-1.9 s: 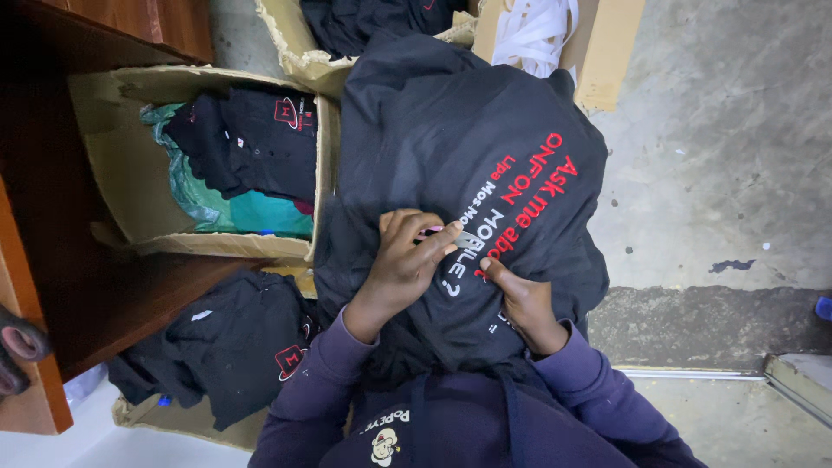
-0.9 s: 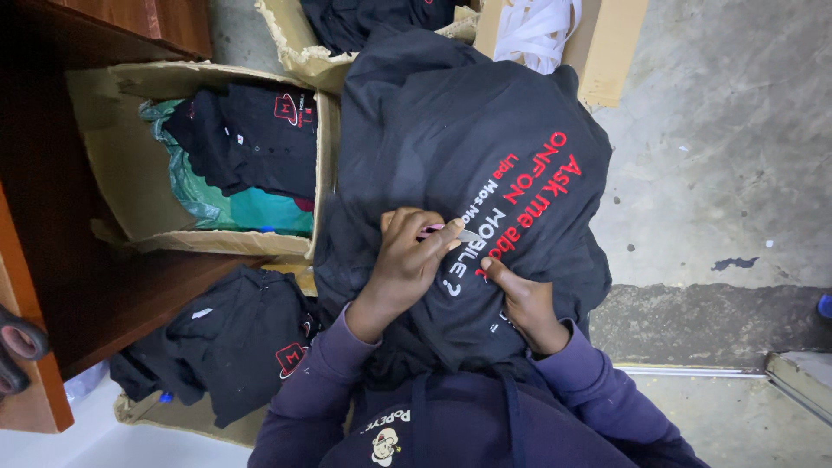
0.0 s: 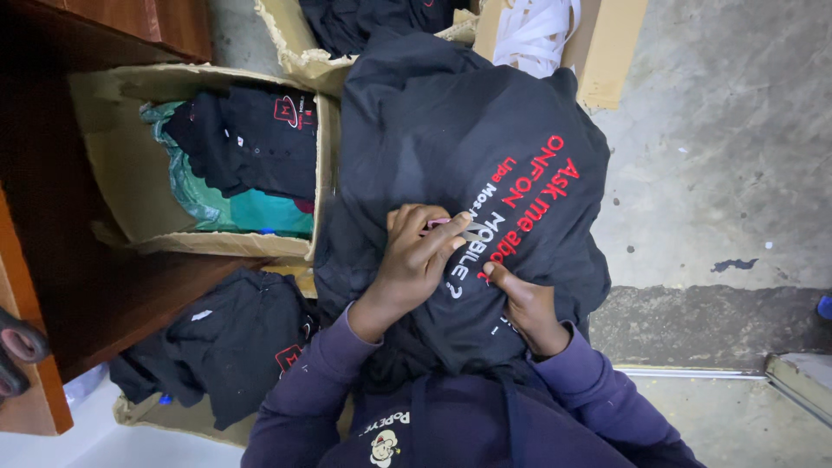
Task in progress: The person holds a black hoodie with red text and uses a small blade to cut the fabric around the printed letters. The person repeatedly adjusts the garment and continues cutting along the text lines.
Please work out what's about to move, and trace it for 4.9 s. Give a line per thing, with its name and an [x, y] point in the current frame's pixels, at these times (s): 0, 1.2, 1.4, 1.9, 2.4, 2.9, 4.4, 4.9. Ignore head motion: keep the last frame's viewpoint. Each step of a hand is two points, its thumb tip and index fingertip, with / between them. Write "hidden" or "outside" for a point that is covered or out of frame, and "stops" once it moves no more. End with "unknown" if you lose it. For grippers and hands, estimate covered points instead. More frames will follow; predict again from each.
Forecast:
small pink-handled thread snips: [455, 226] [462, 219] [458, 222] [458, 220] [459, 224] [483, 242] [501, 229] [495, 222]
left hand: [461, 247]/[470, 225] [463, 242]/[472, 222] [460, 243]/[467, 224] [462, 242]/[470, 220] [464, 240]/[471, 222] [486, 262]/[495, 245] [499, 249]/[511, 230] [496, 241]/[505, 224]
right hand: [483, 272]/[493, 248] [486, 272]/[495, 253] [489, 270]/[498, 251] [484, 269]/[494, 249] [491, 273]/[499, 252] [555, 239]/[567, 213] [539, 244]/[550, 214] [543, 243]/[555, 212]

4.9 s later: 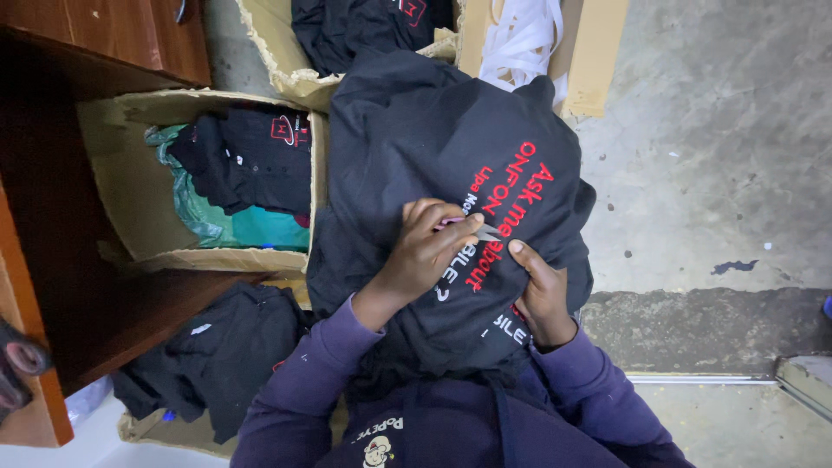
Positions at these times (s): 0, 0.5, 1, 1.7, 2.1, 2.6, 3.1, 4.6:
small pink-handled thread snips: [473, 227] [472, 229] [475, 232] [446, 286] [429, 317] [501, 246] [499, 231] [496, 231]
left hand: [475, 246]/[482, 229] [476, 249]/[485, 230] [476, 249]/[486, 232] [467, 399]/[476, 375] [457, 309]/[468, 287] [503, 264]/[514, 216] [503, 255]/[520, 219] [499, 254]/[518, 220]
right hand: [525, 247]/[536, 217] [517, 251]/[530, 220] [528, 243]/[538, 216] [554, 249]/[544, 223] [527, 252]/[525, 237] [552, 240]/[544, 224] [553, 237]/[543, 220] [549, 237]/[549, 219]

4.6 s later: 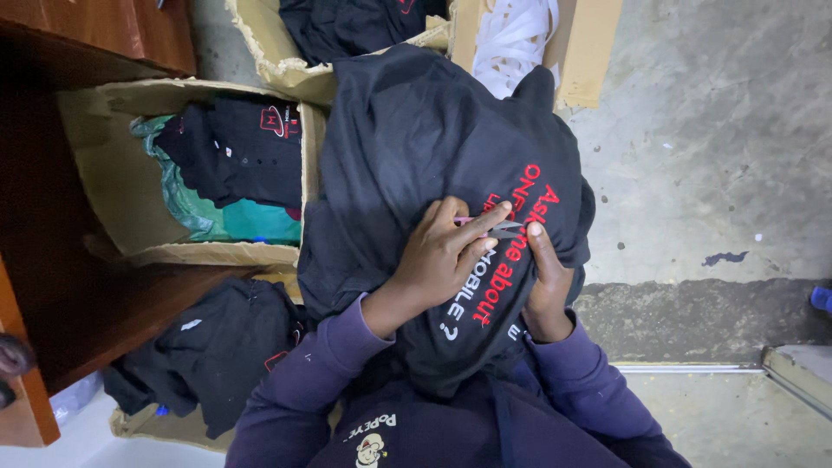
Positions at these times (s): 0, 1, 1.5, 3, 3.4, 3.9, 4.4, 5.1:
small pink-handled thread snips: [491, 226] [485, 228] [486, 226] [426, 269] stops
left hand: [494, 249]/[514, 214] [482, 246]/[506, 221] [489, 246]/[508, 218] [434, 294]/[443, 260] [433, 287]/[444, 255] stops
right hand: [545, 232]/[545, 214] [541, 233]/[548, 210] [524, 234]/[528, 209] [493, 277]/[493, 260] [491, 274]/[493, 257] [488, 274]/[490, 255] [495, 278]/[496, 260] [495, 279]/[498, 261]

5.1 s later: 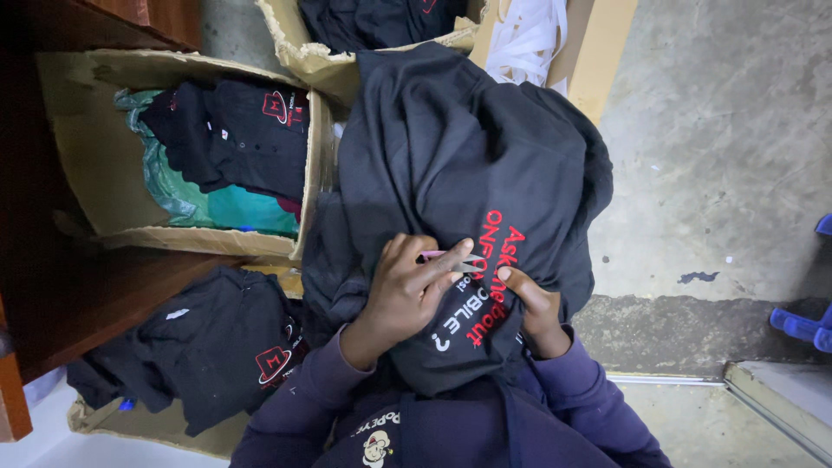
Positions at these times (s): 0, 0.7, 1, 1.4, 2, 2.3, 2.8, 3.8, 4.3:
small pink-handled thread snips: [454, 260] [453, 259] [454, 259] [453, 257] [452, 255] [460, 253] [456, 263] [463, 265] [479, 270]
left hand: [458, 280]/[474, 252] [456, 280]/[474, 253] [458, 281]/[476, 254] [456, 278]/[476, 252] [456, 272]/[471, 252] [461, 271]/[477, 252] [465, 283]/[475, 257] [465, 280]/[475, 259] [482, 286]/[491, 264]
right hand: [508, 280]/[512, 262] [504, 281]/[510, 261] [509, 275]/[515, 254] [510, 275]/[516, 253] [501, 275]/[508, 254] [501, 276]/[505, 258] [530, 273]/[534, 253] [531, 271]/[531, 253] [519, 264]/[524, 246]

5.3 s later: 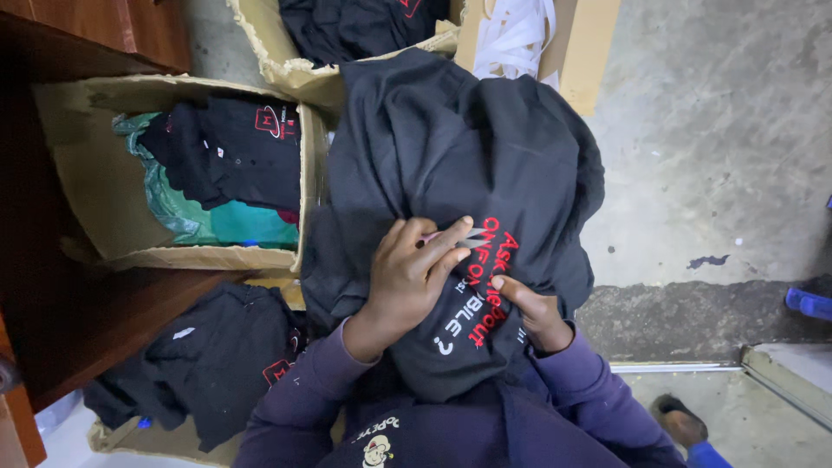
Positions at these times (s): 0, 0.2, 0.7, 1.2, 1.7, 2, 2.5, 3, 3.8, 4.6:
small pink-handled thread snips: [460, 237] [459, 237] [456, 239] [454, 238] [456, 235] [451, 250] [452, 248] [454, 246] [404, 248] [456, 237]
left hand: [467, 261]/[472, 232] [466, 260]/[474, 233] [462, 258]/[473, 230] [459, 256]/[471, 230] [459, 249]/[466, 232] [452, 265]/[458, 237] [455, 266]/[462, 239] [458, 264]/[465, 241] [448, 259]/[436, 227] [461, 260]/[457, 210]
right hand: [500, 279]/[501, 254] [498, 281]/[502, 255] [497, 281]/[499, 255] [495, 286]/[497, 264] [497, 283]/[501, 259] [513, 283]/[514, 262] [503, 280]/[504, 258] [500, 284]/[502, 263] [511, 311]/[504, 257] [508, 245]/[511, 212]

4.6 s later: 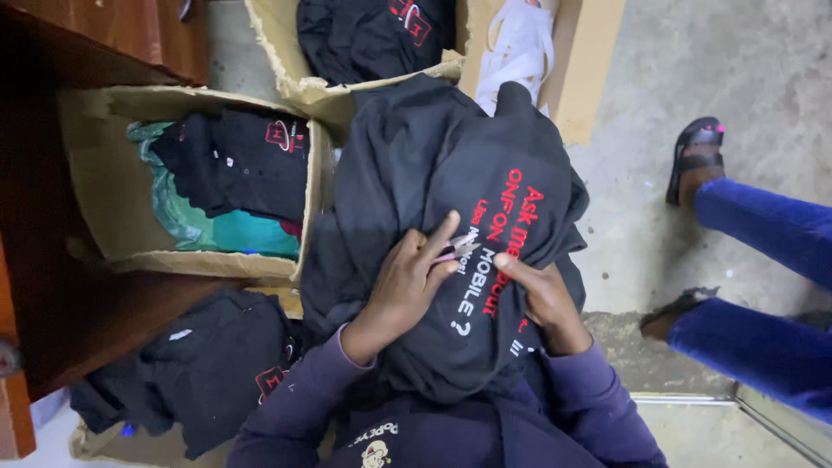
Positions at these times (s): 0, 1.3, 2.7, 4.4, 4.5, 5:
small pink-handled thread snips: [454, 248] [446, 250] [452, 243] [498, 235] [486, 234] [365, 55]
left hand: [458, 270]/[455, 222] [448, 268]/[465, 248] [458, 259]/[467, 243] [465, 238]/[473, 247] [477, 256]/[506, 253] [377, 77]/[401, 89]
right hand: [503, 257]/[506, 227] [532, 256]/[525, 241] [533, 270]/[532, 248] [514, 357]/[502, 344] [556, 370]/[548, 334] [475, 275]/[504, 205]

